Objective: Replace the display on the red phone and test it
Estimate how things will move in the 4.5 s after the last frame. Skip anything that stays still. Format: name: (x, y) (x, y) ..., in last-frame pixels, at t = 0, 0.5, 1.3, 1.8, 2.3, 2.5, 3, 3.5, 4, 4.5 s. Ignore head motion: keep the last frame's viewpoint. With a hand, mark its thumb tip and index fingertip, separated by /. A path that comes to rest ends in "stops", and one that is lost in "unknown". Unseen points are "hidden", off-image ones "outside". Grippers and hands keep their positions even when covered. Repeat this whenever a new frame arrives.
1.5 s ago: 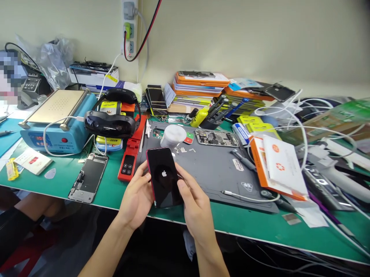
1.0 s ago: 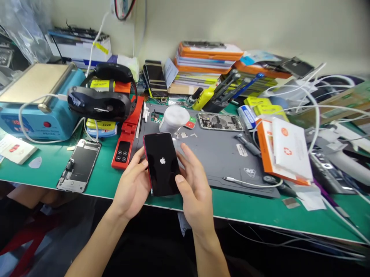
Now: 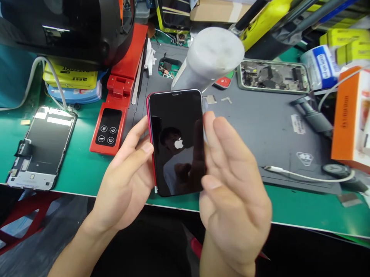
red smartphone: (177, 143) (168, 142) (181, 145) (167, 145) (239, 107) (186, 138) (172, 147) (179, 146) stops
left hand: (154, 140)/(156, 107) (147, 135)/(142, 106) (132, 140)/(136, 119) (142, 166)/(124, 100) (188, 140)/(170, 44) (161, 150)/(151, 95) (145, 160)/(133, 121) (148, 163)/(163, 115) (148, 160)/(164, 123) (149, 162)/(159, 121)
right hand: (205, 170)/(221, 122) (195, 170)/(220, 132) (188, 169)/(221, 102) (197, 165)/(173, 108) unknown

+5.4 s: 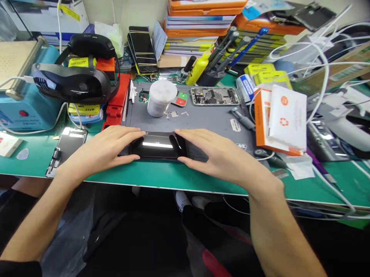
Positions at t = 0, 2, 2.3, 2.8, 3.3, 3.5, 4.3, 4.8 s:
left hand: (138, 157)/(144, 133) (144, 160)/(146, 130) (145, 158)/(146, 132) (143, 158)/(146, 133) (142, 157)/(144, 132) (142, 158)/(144, 132) (134, 157)/(145, 131) (130, 170)/(137, 164)
right hand: (180, 156)/(173, 132) (189, 156)/(176, 136) (187, 157)/(177, 135) (185, 155)/(174, 131) (184, 155)/(175, 131) (184, 155)/(174, 130) (160, 160)/(149, 130) (162, 155)/(159, 133)

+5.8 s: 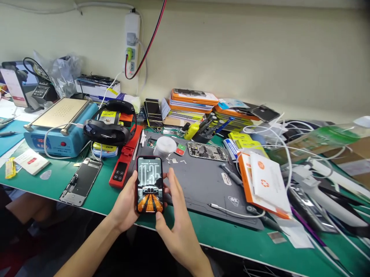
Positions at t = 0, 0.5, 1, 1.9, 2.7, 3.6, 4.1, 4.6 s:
left hand: (140, 171)/(155, 166) (139, 172)/(153, 168) (139, 171)/(153, 167) (136, 170)/(149, 165) (139, 171)/(149, 167) (139, 172)/(156, 170) (138, 171)/(152, 169) (138, 171)/(146, 167)
right hand: (160, 208)/(173, 175) (160, 194)/(167, 170) (169, 189)/(168, 169) (186, 183)/(178, 165) (177, 188)/(170, 208) (178, 189)/(166, 190) (166, 198)/(165, 180) (174, 192)/(165, 196)

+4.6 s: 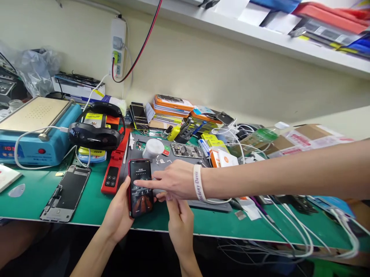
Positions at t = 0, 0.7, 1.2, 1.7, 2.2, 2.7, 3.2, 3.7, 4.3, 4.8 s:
left hand: (131, 175)/(137, 171) (131, 176)/(141, 171) (131, 176)/(142, 170) (131, 176)/(140, 171) (131, 176)/(145, 172) (130, 176)/(145, 172) (130, 176)/(140, 171) (131, 176)/(145, 171) (130, 176)/(145, 171) (130, 176)/(142, 171)
right hand: (168, 193)/(158, 197) (170, 195)/(162, 196) (163, 185)/(156, 189) (167, 193)/(161, 192) (169, 192)/(162, 186) (176, 203)/(168, 209) (181, 223)/(172, 228) (158, 188)/(143, 195) (182, 184)/(163, 189) (181, 222)/(171, 223)

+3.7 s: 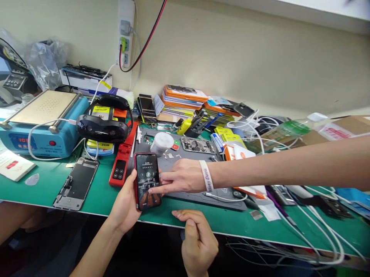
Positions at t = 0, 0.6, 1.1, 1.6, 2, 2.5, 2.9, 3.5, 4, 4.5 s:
right hand: (166, 182)/(150, 188) (192, 179)/(171, 183) (189, 216)/(179, 217) (165, 200)/(156, 188) (147, 198)/(145, 176) (153, 207)/(145, 187) (152, 198)/(149, 175) (179, 193)/(171, 181) (163, 193)/(164, 167) (162, 190)/(162, 166)

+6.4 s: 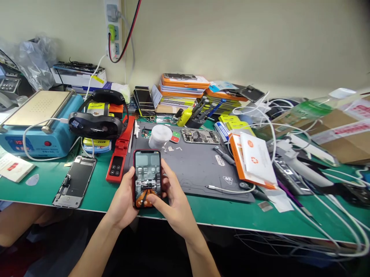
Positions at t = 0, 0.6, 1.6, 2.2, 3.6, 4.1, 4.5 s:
right hand: (147, 193)/(161, 160) (159, 188)/(161, 161) (155, 187)/(162, 161) (143, 198)/(161, 160) (174, 193)/(167, 178) (177, 193)/(172, 187) (171, 196)/(162, 190)

